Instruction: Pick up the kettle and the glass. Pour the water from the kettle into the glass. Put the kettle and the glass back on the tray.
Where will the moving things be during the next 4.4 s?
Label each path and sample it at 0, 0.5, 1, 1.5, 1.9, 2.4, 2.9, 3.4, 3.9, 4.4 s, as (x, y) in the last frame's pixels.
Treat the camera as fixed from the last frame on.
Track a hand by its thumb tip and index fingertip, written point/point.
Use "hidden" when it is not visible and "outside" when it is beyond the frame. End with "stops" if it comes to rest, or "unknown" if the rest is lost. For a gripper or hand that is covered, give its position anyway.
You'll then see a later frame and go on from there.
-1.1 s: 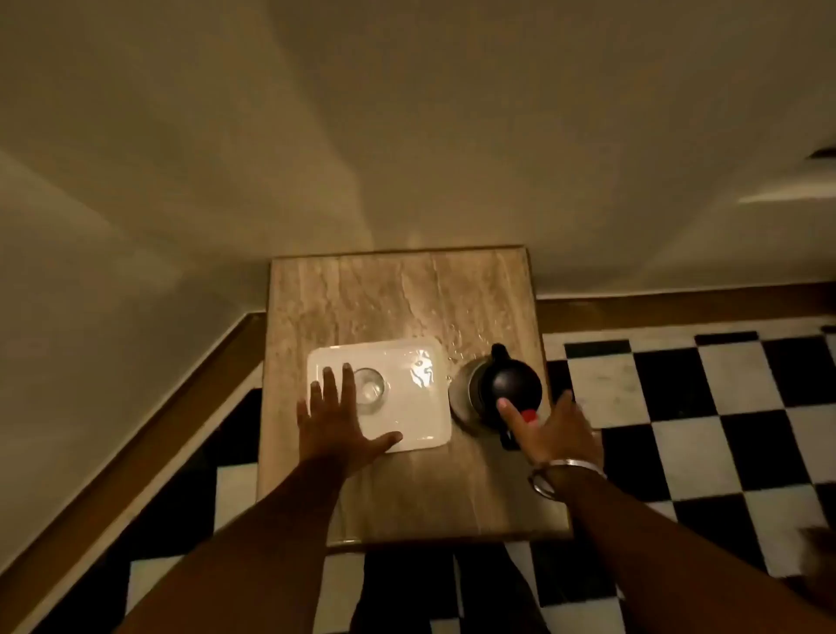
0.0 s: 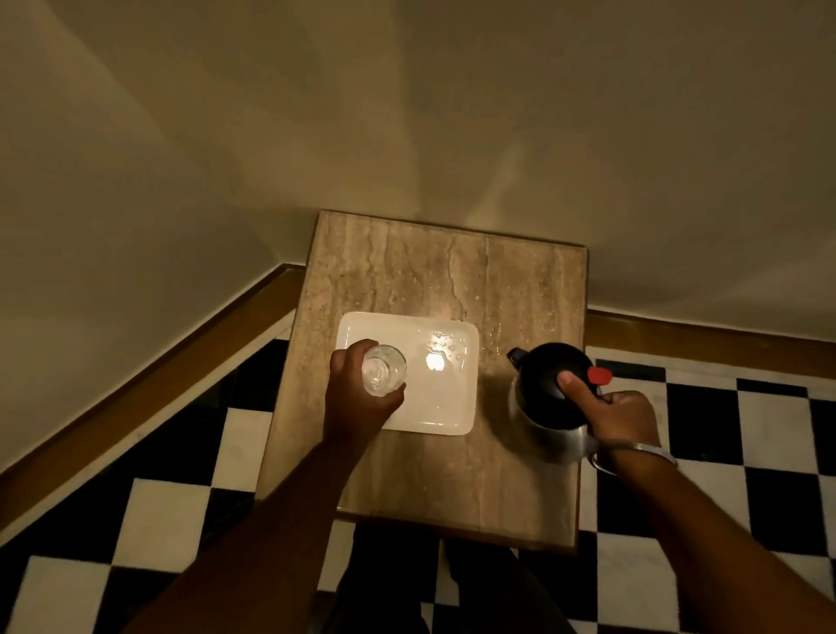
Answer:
steel kettle with black lid: (556, 396) outside hidden hidden hidden hidden hidden hidden hidden (763, 417)
small clear drinking glass: (383, 371) (462, 395) (525, 319) (668, 269) hidden hidden hidden hidden (675, 247) (471, 323)
left hand: (407, 391)/(375, 344) (502, 432)/(465, 346) (620, 413)/(532, 187) unknown
right hand: (562, 373)/(584, 421) outside unknown

